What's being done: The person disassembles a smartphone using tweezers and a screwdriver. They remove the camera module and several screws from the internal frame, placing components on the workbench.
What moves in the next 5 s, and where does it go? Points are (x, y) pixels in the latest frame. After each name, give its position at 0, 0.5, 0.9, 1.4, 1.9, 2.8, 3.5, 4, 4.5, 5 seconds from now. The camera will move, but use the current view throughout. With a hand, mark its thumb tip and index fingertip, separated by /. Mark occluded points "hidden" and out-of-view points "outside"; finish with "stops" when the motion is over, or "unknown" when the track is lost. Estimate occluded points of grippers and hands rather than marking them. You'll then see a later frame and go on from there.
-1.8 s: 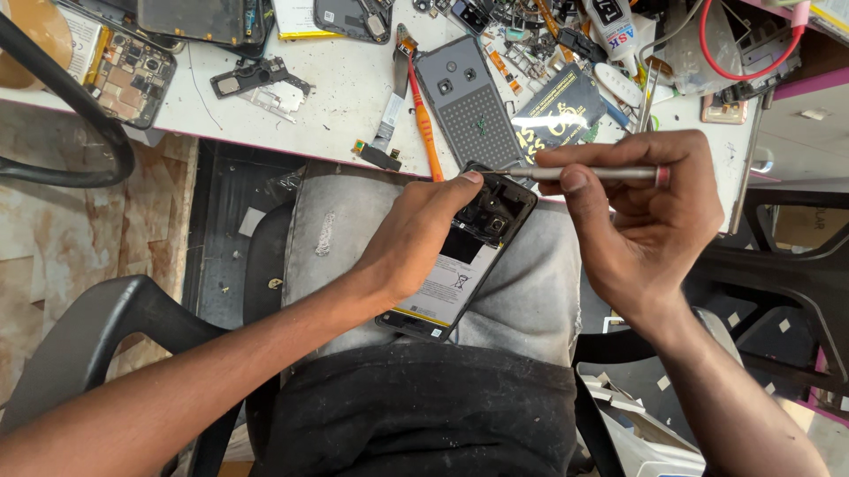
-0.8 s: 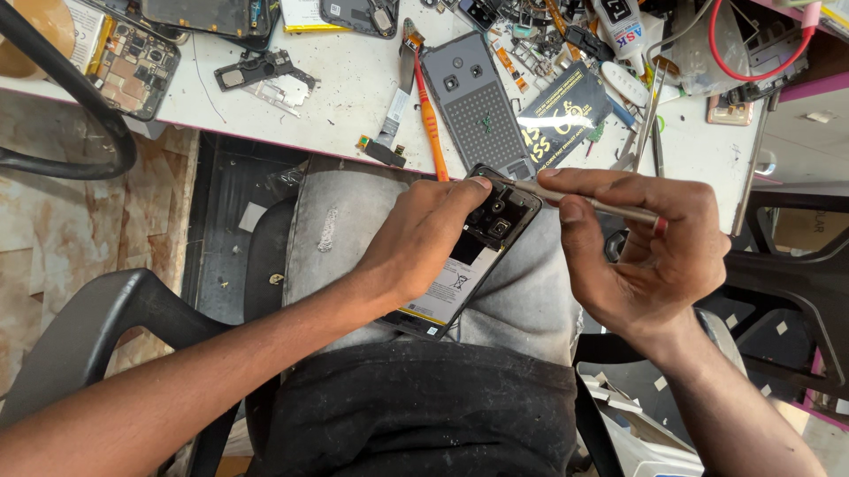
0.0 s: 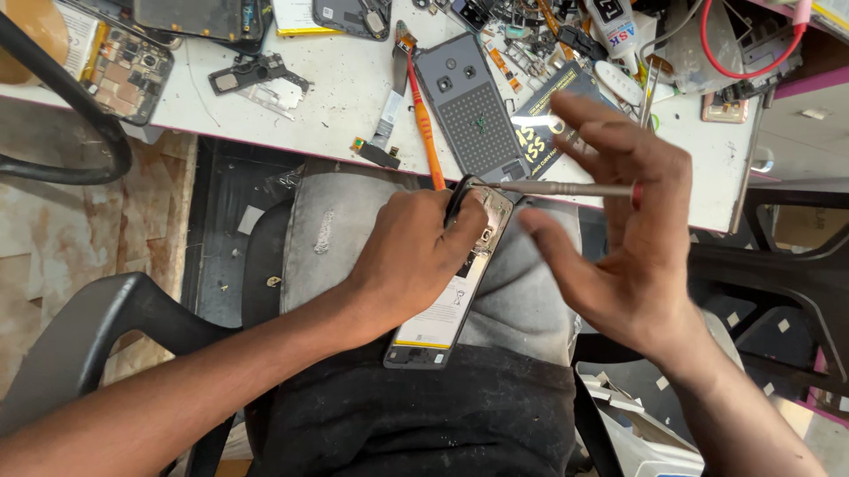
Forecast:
opened smartphone with white battery: (450, 276) (452, 285) (448, 289) (447, 290) (458, 328) (463, 293) (471, 240) (471, 243) stops
silver screwdriver with pink cap: (560, 189) (565, 195) (557, 181) (556, 193) (565, 118) (562, 110) (574, 158) stops
left hand: (478, 201)/(451, 246) (482, 213)/(459, 259) (480, 209)/(453, 250) (479, 215)/(450, 257) (494, 224)/(508, 275) (446, 186)/(508, 237) (467, 185)/(508, 211) (475, 193)/(511, 214) (481, 197)/(513, 216) (478, 179)/(516, 213)
right hand: (551, 208)/(593, 165) (531, 198)/(595, 142) (523, 213)/(595, 143) (536, 189)/(576, 162) (572, 114)/(586, 106) (573, 105)/(586, 97) (588, 151)/(604, 137) stops

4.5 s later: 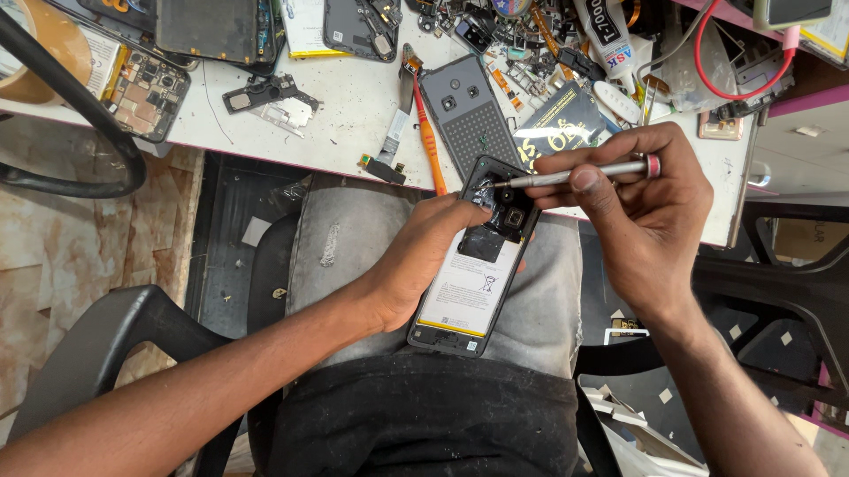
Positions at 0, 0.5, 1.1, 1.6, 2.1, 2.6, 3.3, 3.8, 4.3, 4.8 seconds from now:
silver screwdriver with pink cap: (574, 175) (574, 175) (578, 176) (577, 174) (574, 176) (579, 176) (578, 192) (565, 203) (549, 214) (544, 215)
left hand: (484, 211)/(514, 229) (480, 193)/(517, 226) (484, 198)/(514, 233) (483, 200)/(513, 236) (481, 202)/(506, 228) (474, 189)/(497, 229) (478, 197)/(494, 236) (490, 212)/(492, 240) (494, 240)/(500, 238) (493, 246)/(499, 242)
right hand: (587, 171)/(599, 154) (587, 169)/(602, 151) (589, 169)/(606, 160) (593, 167)/(610, 158) (588, 168)/(607, 158) (595, 168)/(616, 154) (585, 183)/(605, 163) (562, 197)/(591, 176) (533, 217)/(571, 190) (525, 220)/(559, 181)

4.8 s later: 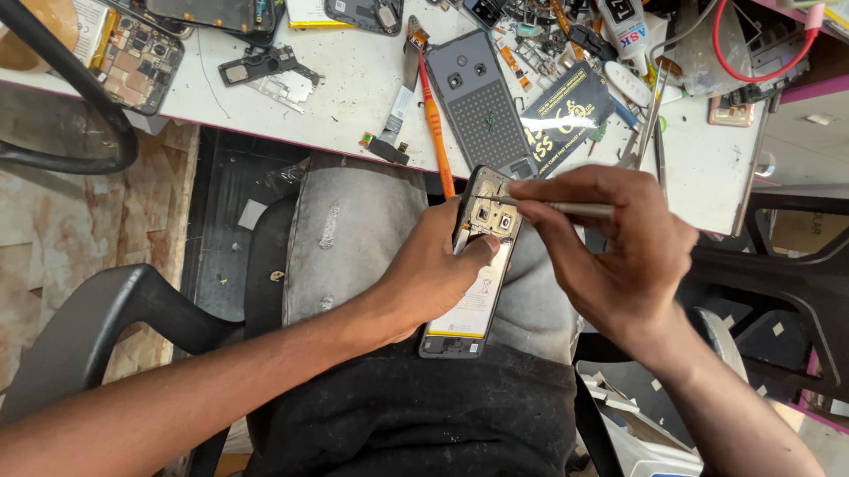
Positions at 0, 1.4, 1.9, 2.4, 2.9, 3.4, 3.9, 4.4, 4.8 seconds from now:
opened smartphone with white battery: (472, 264) (465, 272) (466, 271) (463, 258) (472, 249) stops
silver screwdriver with pink cap: (554, 207) (624, 131) (563, 121) (578, 112) (570, 157) (561, 164) (558, 165) stops
left hand: (498, 238)/(504, 233) (494, 241)/(500, 237) (500, 241)/(500, 244) (490, 233)/(493, 226) (497, 223)/(505, 210) (498, 221)/(513, 204) (499, 220)/(510, 204) stops
right hand: (533, 211)/(572, 171) (605, 125)/(629, 121) (562, 122)/(572, 118) (588, 111)/(603, 103) (593, 149)/(603, 137) (578, 154)/(587, 141) (572, 154)/(581, 141) (572, 158)/(583, 144) (570, 161)/(584, 150)

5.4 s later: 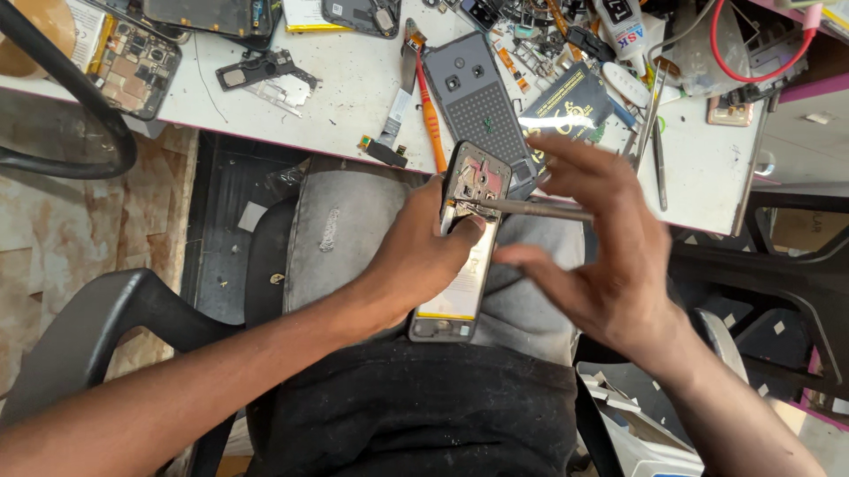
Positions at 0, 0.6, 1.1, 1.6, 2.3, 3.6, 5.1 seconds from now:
opened smartphone with white battery: (460, 244) (471, 256) (469, 261) (469, 258) (488, 253) (457, 259) (469, 217)
silver screwdriver with pink cap: (533, 209) (545, 212) (540, 215) (546, 212) (694, 133) (563, 112) (579, 163)
left hand: (485, 217)/(495, 195) (494, 236)/(498, 222) (496, 240)/(500, 224) (495, 237)/(507, 220) (511, 241)/(518, 220) (484, 224)/(485, 232) (488, 192)/(492, 188)
right hand: (513, 233)/(550, 196) (501, 232)/(562, 155) (515, 246)/(562, 186) (507, 223)/(567, 176) (686, 109)/(731, 113) (574, 107)/(594, 106) (586, 151)/(610, 147)

